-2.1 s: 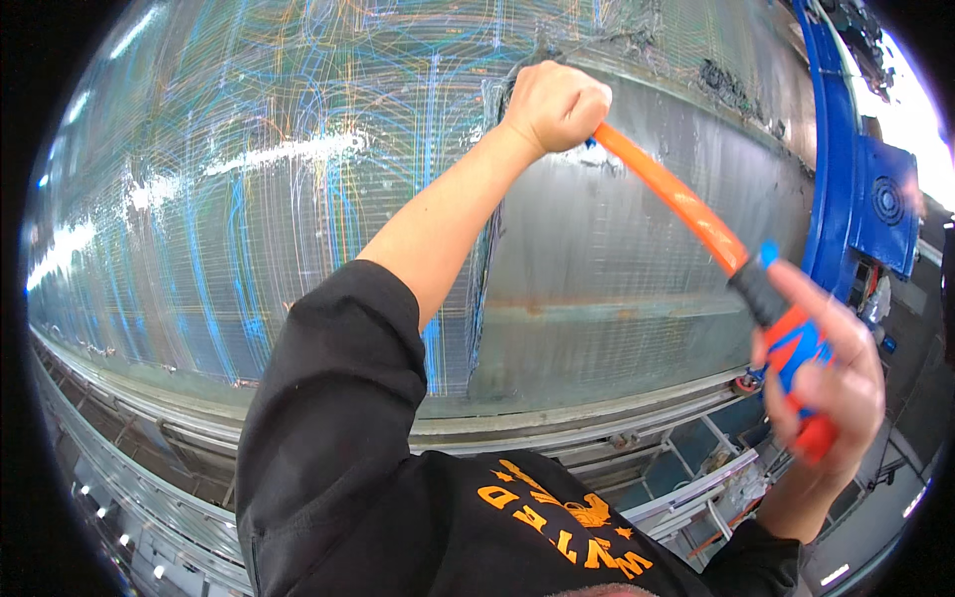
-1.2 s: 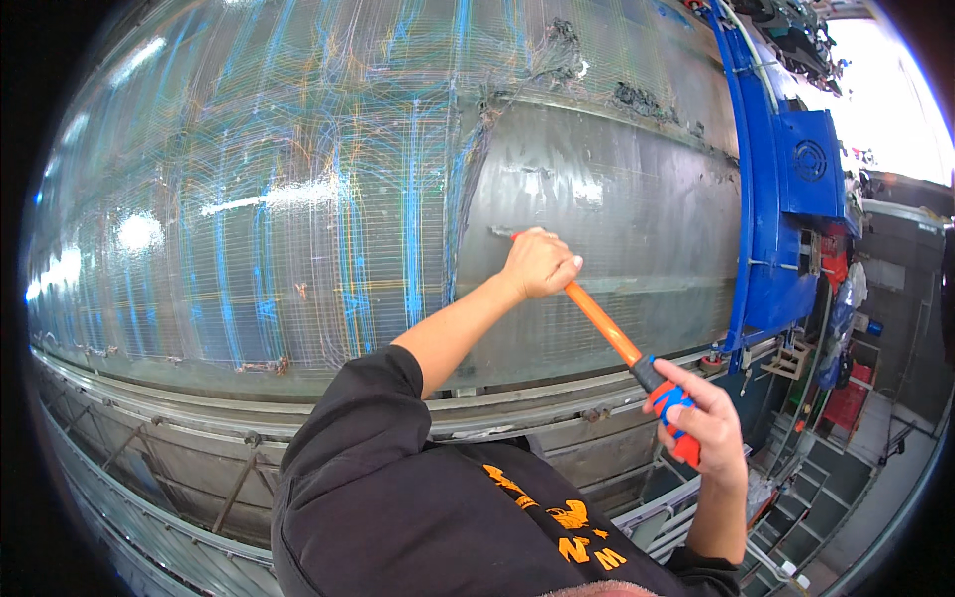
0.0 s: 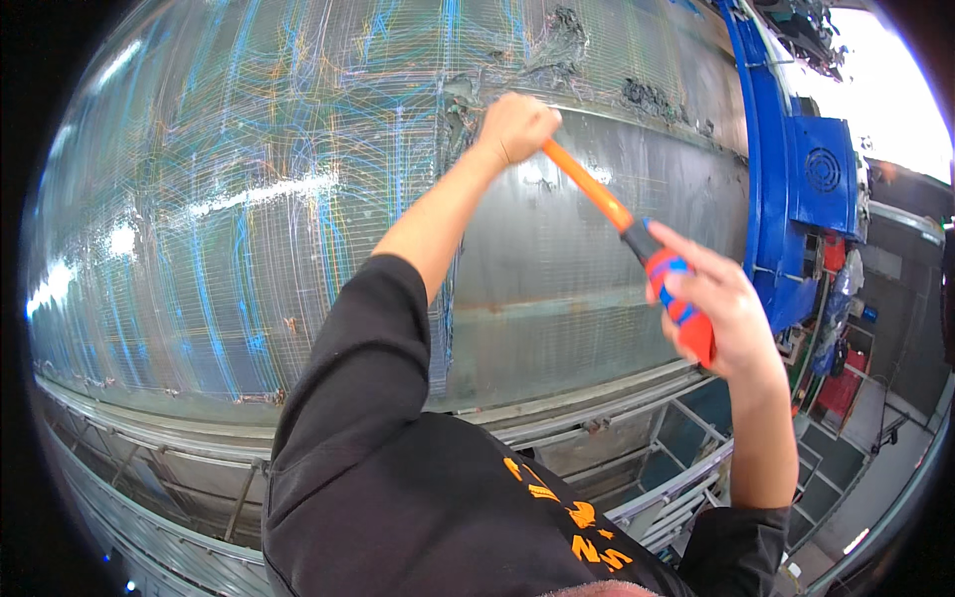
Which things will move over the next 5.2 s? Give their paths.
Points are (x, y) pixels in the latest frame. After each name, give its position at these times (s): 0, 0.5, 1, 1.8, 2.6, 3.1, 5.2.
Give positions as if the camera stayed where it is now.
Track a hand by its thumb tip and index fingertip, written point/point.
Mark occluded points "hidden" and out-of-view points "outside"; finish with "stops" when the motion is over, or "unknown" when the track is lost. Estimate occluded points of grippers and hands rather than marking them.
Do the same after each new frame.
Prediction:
orange long-handled scraper: (595, 193) (629, 361) (667, 310) (657, 216) (679, 229) (660, 226) (659, 297)
left hand: (555, 120)/(539, 134) (605, 299)/(584, 305) (638, 244)/(617, 252) (629, 151)/(609, 160) (653, 166)/(629, 176) (630, 135)/(614, 140) (622, 212)/(603, 228)
right hand: (672, 281)/(653, 237) (686, 452)/(687, 423) (729, 385)/(724, 367) (716, 298)/(713, 282) (742, 308)/(740, 294) (734, 303)/(732, 291) (737, 376)/(736, 350)

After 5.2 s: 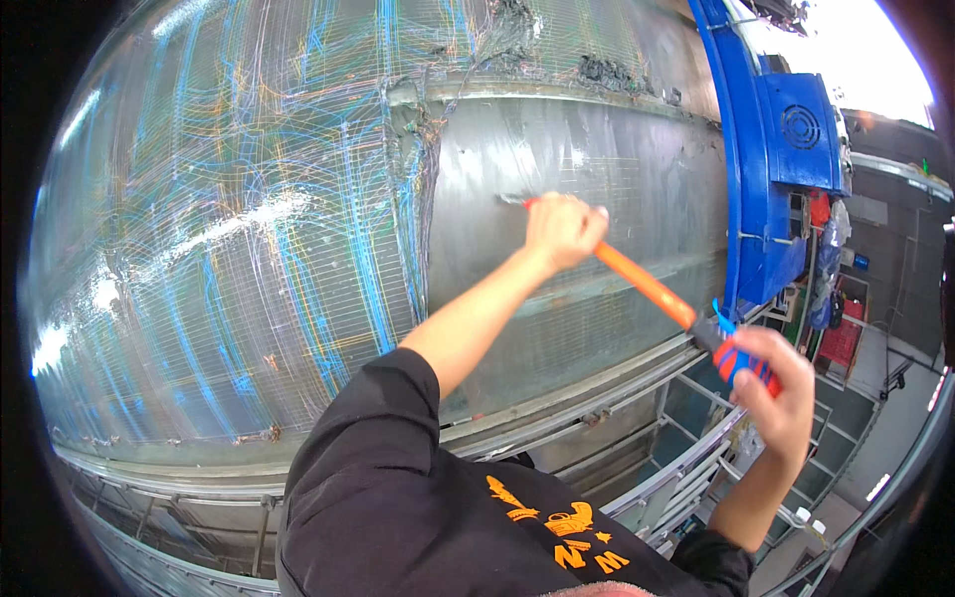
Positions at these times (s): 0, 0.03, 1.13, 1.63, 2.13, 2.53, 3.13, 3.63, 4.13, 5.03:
orange long-handled scraper: (642, 281) (641, 289) (568, 146) (617, 422) (551, 492) (514, 476) (483, 246) (590, 298) (553, 495) (545, 474)
left hand: (593, 192)/(575, 212) (599, 207)/(580, 224) (528, 87)/(512, 109) (600, 352)/(578, 359) (527, 447)/(513, 444) (509, 435)/(499, 430) (492, 181)/(474, 185) (421, 213)/(441, 200) (525, 448)/(518, 435) (508, 413)/(497, 409)
right hand: (735, 360)/(731, 332) (732, 373)/(729, 345) (671, 231)/(669, 214) (681, 519)/(679, 464) (602, 543)/(593, 510) (553, 530)/(547, 499) (522, 356)/(513, 317) (666, 389)/(641, 364) (618, 549)/(611, 514) (605, 544)/(596, 504)

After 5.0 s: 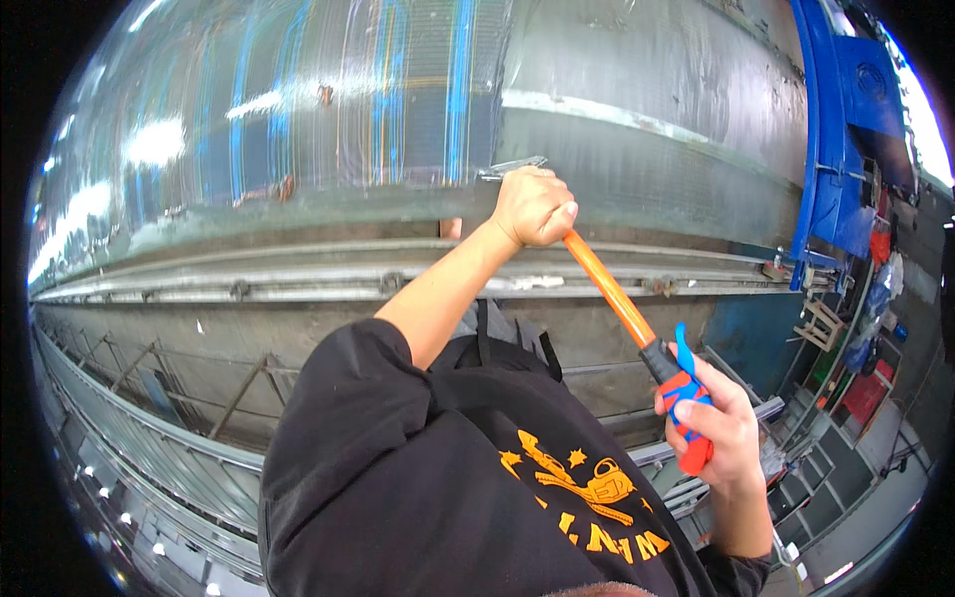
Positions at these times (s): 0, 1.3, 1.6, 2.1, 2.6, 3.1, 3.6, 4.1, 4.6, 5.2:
orange long-handled scraper: (609, 290) (657, 136) (625, 286) (594, 299) (623, 95) outside (647, 241) (575, 328) (576, 239) outside
left hand: (573, 211)/(559, 214) (633, 79)/(606, 81) (612, 198)/(582, 200) (560, 219)/(544, 223) (567, 54)/(551, 62) outside (623, 157)/(595, 154) (549, 244)/(527, 247) (534, 175)/(519, 177) outside
right hand: (684, 406)/(673, 347) (742, 244)/(713, 207) (680, 423)/(669, 358) (668, 418)/(654, 354) (761, 165)/(709, 136) outside (710, 385)/(695, 317) (636, 448)/(627, 383) (682, 385)/(657, 301) outside

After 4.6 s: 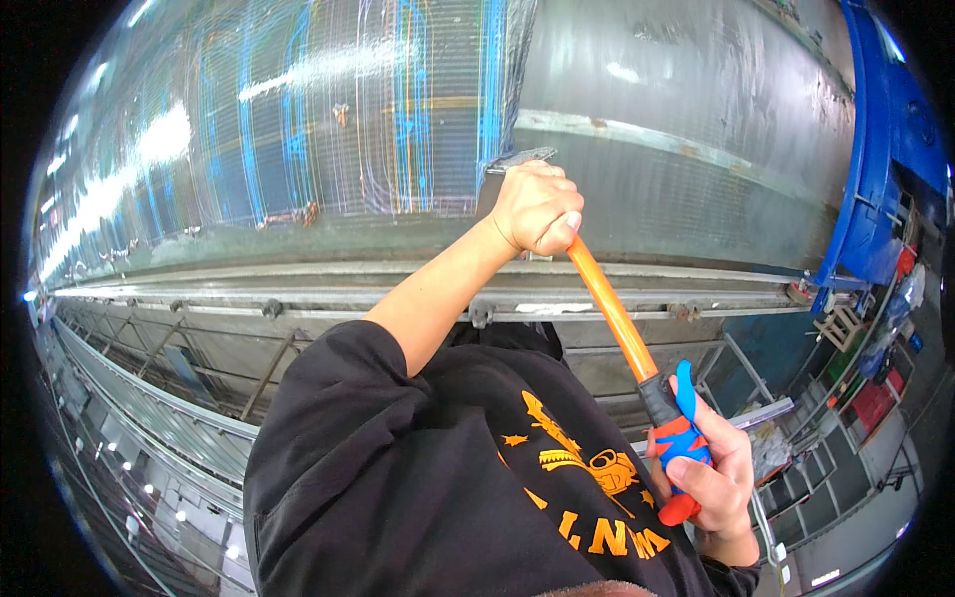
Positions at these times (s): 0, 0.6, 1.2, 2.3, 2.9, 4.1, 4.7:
orange long-handled scraper: (610, 307) outside (697, 234) (596, 298) (645, 31) (633, 363) (557, 362)
left hand: (574, 219)/(558, 216) outside (683, 139)/(644, 141) (559, 212)/(543, 208) outside (621, 282)/(596, 270) (535, 269)/(521, 265)
right hand: (677, 469)/(675, 380) (809, 12)/(752, 5) (754, 410)/(748, 332) (660, 461)/(660, 376) (805, 81)/(739, 78) (665, 482)/(676, 426) (601, 472)/(600, 414)

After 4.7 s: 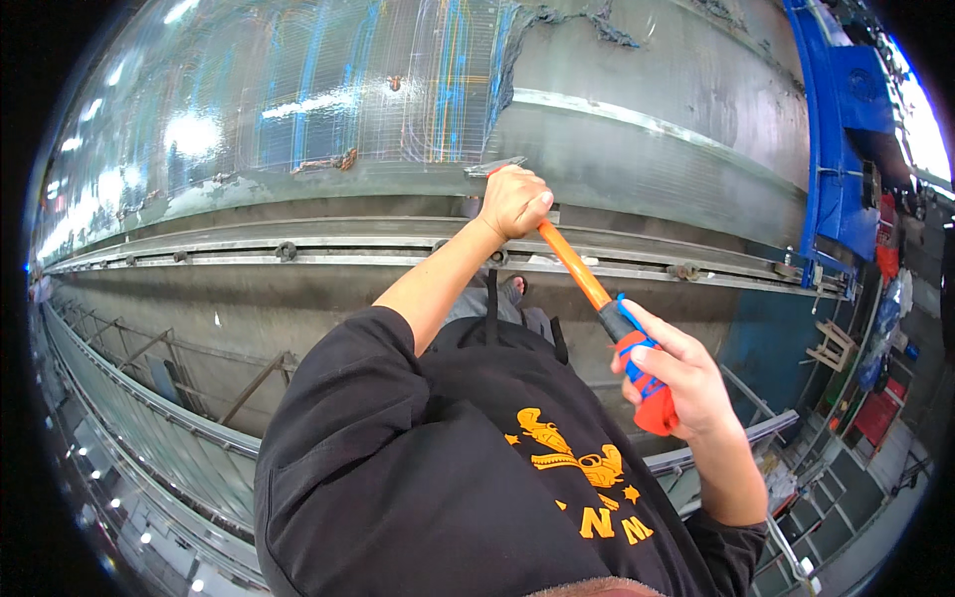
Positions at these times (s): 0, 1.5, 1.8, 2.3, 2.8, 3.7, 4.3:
orange long-handled scraper: (576, 269) (615, 189) (616, 286) (565, 278) (529, 134) (714, 112) outside
left hand: (550, 199)/(536, 207) (609, 134)/(586, 138) (605, 226)/(599, 218) (560, 234)/(558, 201) (543, 95)/(537, 104) (614, 115)/(617, 94) (543, 120)/(543, 94)
right hand: (641, 354)/(625, 307) (660, 303)/(665, 253) (634, 375)/(641, 338) (597, 368)/(604, 322) (541, 208)/(555, 173) (751, 200)/(755, 182) (647, 6)/(654, 5)

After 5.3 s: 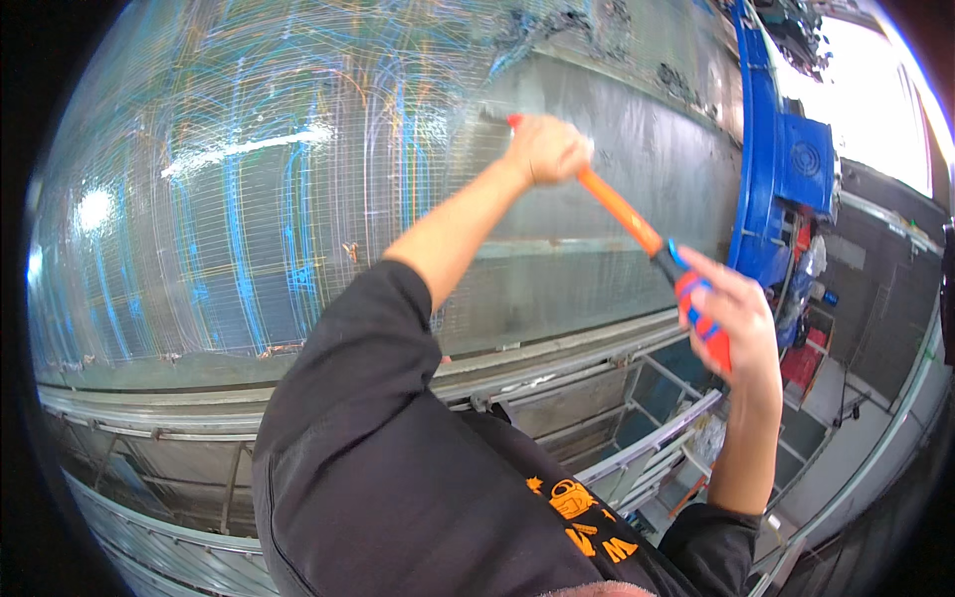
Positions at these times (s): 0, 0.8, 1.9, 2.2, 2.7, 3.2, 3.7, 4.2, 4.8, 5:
orange long-handled scraper: (621, 209) (636, 125) (643, 243) (622, 101) (628, 274) (649, 237) (623, 107) (576, 345) (599, 184) (635, 310)
left hand: (586, 163)/(567, 170) (615, 105)/(592, 110) (611, 183)/(593, 188) (563, 61)/(552, 74) (609, 228)/(583, 223) (608, 184)/(592, 190) (591, 70)/(573, 74) (564, 293)/(536, 292) (570, 123)/(563, 120) (544, 287)/(543, 276)
right hand: (698, 303)/(682, 267) (711, 194)/(692, 173) (735, 313)/(714, 279) (713, 155)/(688, 140) (704, 362)/(700, 333) (731, 307)/(720, 283) (708, 177)/(691, 160) (633, 450)/(638, 413) (657, 284)/(653, 252) (664, 396)/(668, 367)

